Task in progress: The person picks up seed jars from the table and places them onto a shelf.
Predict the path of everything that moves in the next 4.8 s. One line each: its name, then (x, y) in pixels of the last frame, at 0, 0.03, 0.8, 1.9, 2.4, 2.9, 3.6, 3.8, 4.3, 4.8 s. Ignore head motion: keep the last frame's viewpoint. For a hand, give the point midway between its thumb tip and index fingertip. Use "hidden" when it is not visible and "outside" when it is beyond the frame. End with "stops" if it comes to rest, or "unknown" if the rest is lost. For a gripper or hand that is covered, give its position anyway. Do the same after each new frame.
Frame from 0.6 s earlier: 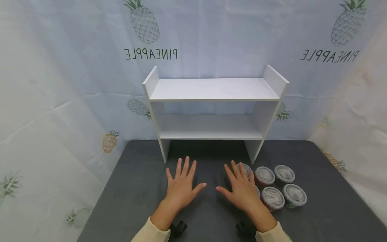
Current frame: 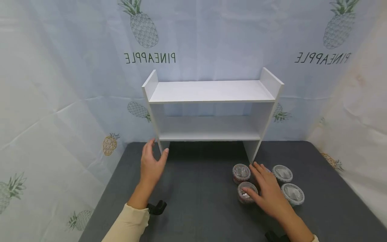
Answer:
clear seed jar with green label: (293, 195) (293, 195) (293, 195) (292, 195) (292, 195) (299, 185) (262, 143) (251, 134) (240, 127) (238, 123)
left hand: (160, 144) (158, 142) (157, 131) (159, 135) stops
right hand: (248, 179) (252, 178) (302, 188) (296, 196) (297, 196) (304, 185) (265, 142) (254, 133) (241, 124) (238, 120)

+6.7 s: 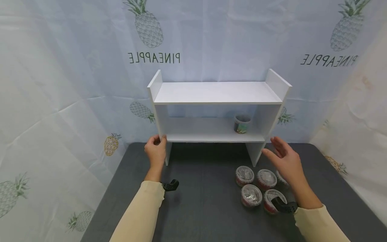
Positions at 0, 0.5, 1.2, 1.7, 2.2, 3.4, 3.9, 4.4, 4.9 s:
clear seed jar with red label: (273, 201) (273, 201) (275, 202) (276, 202) (276, 201) (276, 202) (279, 193) (245, 154) (218, 131)
right hand: (272, 144) (291, 175) (281, 197) (277, 200) (276, 201) (278, 201) (282, 190) (247, 150) (216, 129)

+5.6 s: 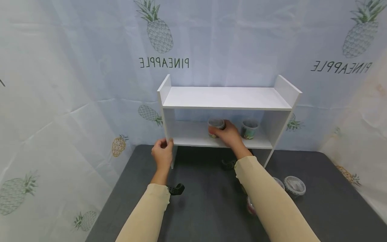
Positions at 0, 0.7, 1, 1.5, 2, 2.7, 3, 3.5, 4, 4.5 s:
clear seed jar with orange-red label: (250, 206) (250, 206) (250, 206) (250, 206) (250, 206) (250, 206) (250, 206) (258, 205) stops
left hand: (169, 140) (169, 138) (165, 120) (166, 118) (170, 137) stops
right hand: (216, 124) (217, 125) (217, 125) (217, 125) (217, 123) (245, 139) (260, 164) (259, 200) (257, 202) (258, 203)

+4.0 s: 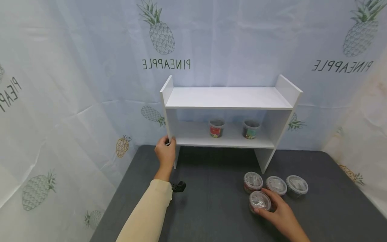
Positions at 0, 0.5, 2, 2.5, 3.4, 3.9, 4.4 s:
clear seed jar with orange-red label: (259, 202) (259, 202) (249, 194) (203, 143) (183, 126) stops
right hand: (259, 201) (260, 202) (250, 194) (203, 144) (181, 125) (181, 125) (187, 133)

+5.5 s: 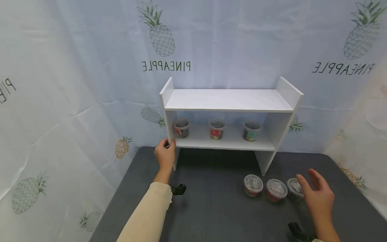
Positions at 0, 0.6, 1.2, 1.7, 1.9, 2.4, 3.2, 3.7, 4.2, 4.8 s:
clear seed jar with green label: (295, 189) (297, 188) (297, 189) (297, 189) (298, 189) (298, 190) (302, 174) (287, 106) (267, 89) (267, 87)
right hand: (309, 173) (302, 183) (301, 184) (301, 185) (302, 186) (300, 188) (308, 170) (289, 103) (273, 77) (270, 78)

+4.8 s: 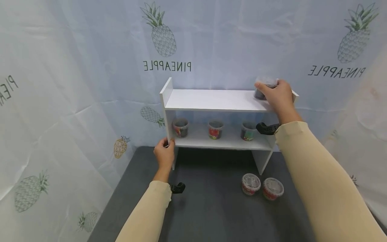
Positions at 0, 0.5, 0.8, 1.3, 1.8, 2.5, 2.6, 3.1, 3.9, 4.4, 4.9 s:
clear seed jar with red label: (273, 189) (273, 189) (273, 189) (273, 189) (273, 189) (272, 189) (272, 189) (272, 188) (272, 188) (275, 184) (277, 151)
right hand: (268, 80) (270, 79) (274, 77) (283, 97) (298, 150) (277, 180) (275, 184) (273, 187) (273, 186) (278, 181) (279, 146)

